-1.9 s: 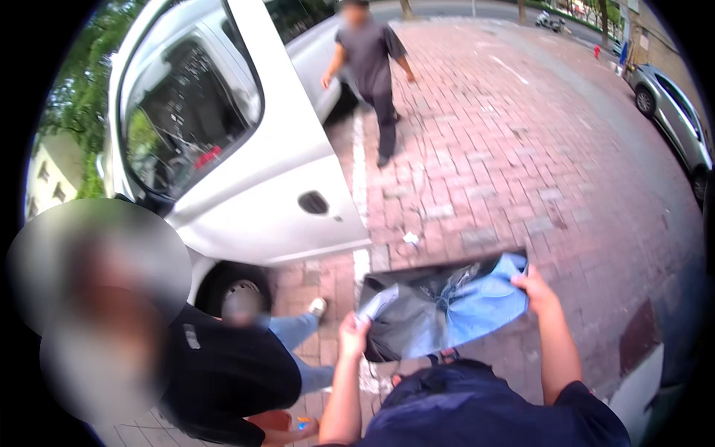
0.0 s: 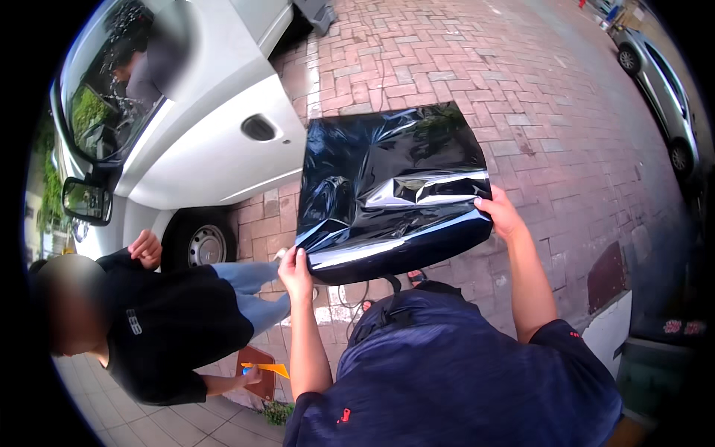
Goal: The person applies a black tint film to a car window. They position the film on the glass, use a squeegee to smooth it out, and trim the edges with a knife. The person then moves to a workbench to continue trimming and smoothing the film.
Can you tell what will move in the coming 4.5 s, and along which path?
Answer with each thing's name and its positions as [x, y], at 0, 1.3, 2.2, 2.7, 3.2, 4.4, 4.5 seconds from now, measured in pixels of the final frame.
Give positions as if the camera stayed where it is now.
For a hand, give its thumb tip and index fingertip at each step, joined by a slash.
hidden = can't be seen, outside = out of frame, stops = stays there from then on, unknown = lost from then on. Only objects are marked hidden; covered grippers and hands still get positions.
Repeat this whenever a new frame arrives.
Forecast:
black tint film sheet: [393, 188] [412, 190] [440, 195] [478, 167] [480, 135] outside outside
left hand: [301, 251]/[302, 246] [322, 252]/[324, 249] [342, 241]/[345, 240] [380, 206]/[383, 205] [400, 148]/[403, 148] [426, 59]/[427, 59] [415, 40]/[419, 45]
right hand: [475, 204]/[468, 192] [492, 173]/[489, 174] [512, 168]/[509, 168] [541, 143]/[538, 145] [531, 96]/[528, 97] outside outside

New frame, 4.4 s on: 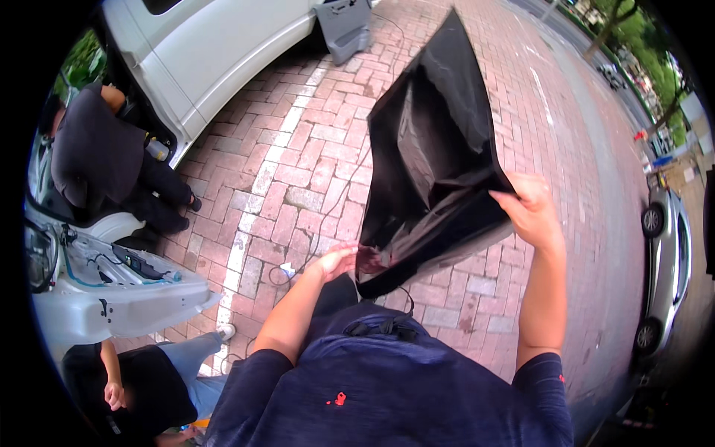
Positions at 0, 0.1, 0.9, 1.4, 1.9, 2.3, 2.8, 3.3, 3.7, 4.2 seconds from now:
black tint film sheet: [430, 173] [424, 139] [292, 84] [228, 79] [214, 82] [189, 113] [161, 148] [160, 170] [160, 166] [148, 164]
left hand: [353, 250]/[359, 244] [353, 212]/[362, 212] [240, 68]/[239, 68] [189, 73]/[186, 76] [183, 100]/[181, 99] [164, 134]/[163, 131] [167, 159]/[164, 158] [169, 157]/[166, 167] [169, 152]/[166, 155] [165, 154]/[170, 158]
right hand: [496, 193]/[497, 188] [507, 176]/[508, 173] [401, 95]/[399, 100] [308, 85]/[310, 87] [253, 78]/[262, 80] [214, 98]/[216, 98] [125, 107]/[123, 107] [115, 115]/[118, 113] stops

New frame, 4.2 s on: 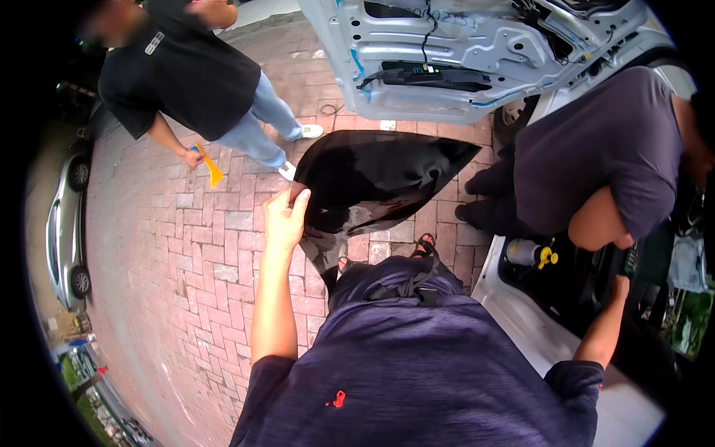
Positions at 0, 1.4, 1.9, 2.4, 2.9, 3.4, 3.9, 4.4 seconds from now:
black tint film sheet: [374, 181] [162, 185] [188, 152] [187, 149] [196, 162] [190, 152] [175, 151] [153, 164]
slim utility knife: hidden [251, 46] [291, 4] [287, 12] [284, 19] [282, 26] [256, 40] [215, 95]
left hand: [306, 194]/[302, 193] [95, 210]/[99, 206] [117, 173]/[123, 169] [122, 170]/[128, 164] [127, 175]/[132, 173] [132, 182]/[137, 179] [124, 174]/[128, 171] [118, 186]/[121, 186]
right hand: [617, 280]/[617, 282] [243, 60]/[254, 62] [280, 20]/[295, 23] [275, 15]/[281, 19] [270, 24]/[277, 23] [271, 40]/[289, 40] [251, 49]/[262, 52] [210, 103]/[216, 101]

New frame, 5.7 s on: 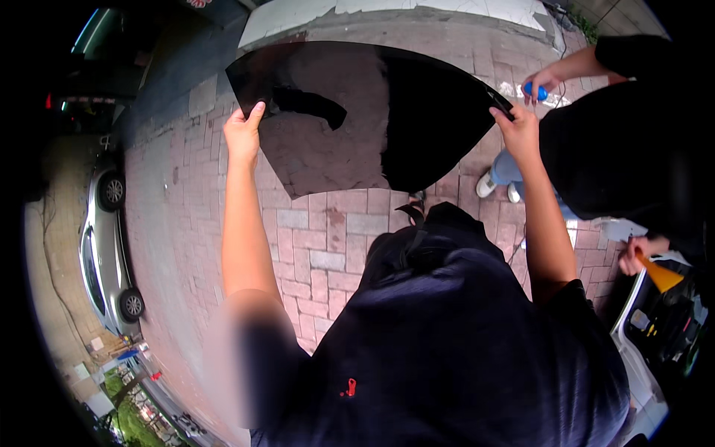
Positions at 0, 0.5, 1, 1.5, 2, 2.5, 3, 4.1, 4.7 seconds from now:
black tint film sheet: [369, 117] [407, 4] outside [645, 39] hidden hidden hidden hidden hidden
slim utility knife: [503, 107] [529, 38] [609, 60] [696, 147] hidden hidden hidden hidden hidden
left hand: [263, 101]/[262, 102] outside outside unknown
right hand: [494, 107]/[500, 107] [521, 35]/[526, 40] [603, 54]/[605, 55] [695, 141]/[698, 146] unknown

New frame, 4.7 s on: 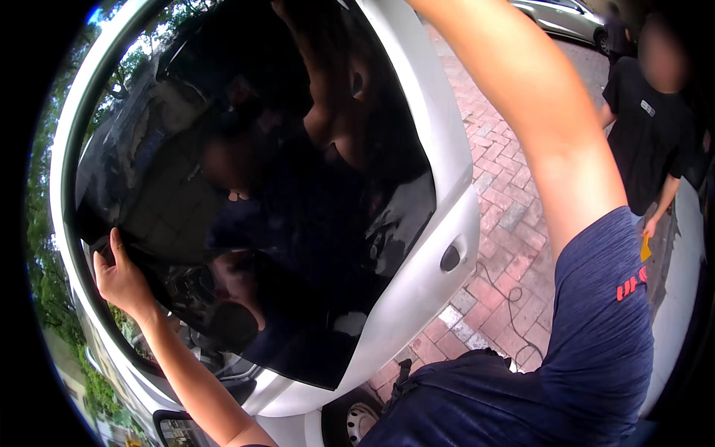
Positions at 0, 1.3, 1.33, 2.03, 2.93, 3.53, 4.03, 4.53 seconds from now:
black tint film sheet: [263, 190] [275, 186] [268, 179] [245, 165] [234, 194] [236, 190] [238, 226] [217, 236]
slim utility knife: hidden hidden hidden outside outside [288, 12] [266, 35] [174, 123]
left hand: [112, 227]/[114, 243] [104, 239]/[102, 248] [104, 236]/[103, 244] [103, 238]/[106, 252] [106, 229]/[105, 243] [99, 236]/[72, 226] [114, 242]/[104, 223] [118, 246]/[101, 228]
right hand: outside outside outside outside outside outside [285, 1]/outside [173, 80]/[133, 95]

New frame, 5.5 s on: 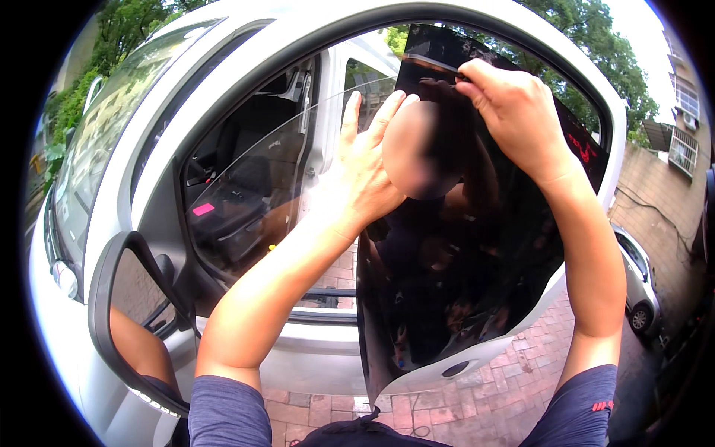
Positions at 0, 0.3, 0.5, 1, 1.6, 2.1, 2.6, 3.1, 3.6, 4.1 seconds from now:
slim utility knife: [438, 67] [416, 73] [416, 82] [416, 81] [416, 78] [461, 82] hidden hidden hidden hidden
right hand: [463, 81]/[472, 82] [464, 99]/[442, 74] [468, 108]/[437, 76] [468, 104]/[441, 79] [457, 102]/[450, 83] [494, 97]/[475, 78] [536, 118]/[532, 116] [549, 128]/[550, 120] [551, 133]/[546, 104] [569, 139]/[557, 115]

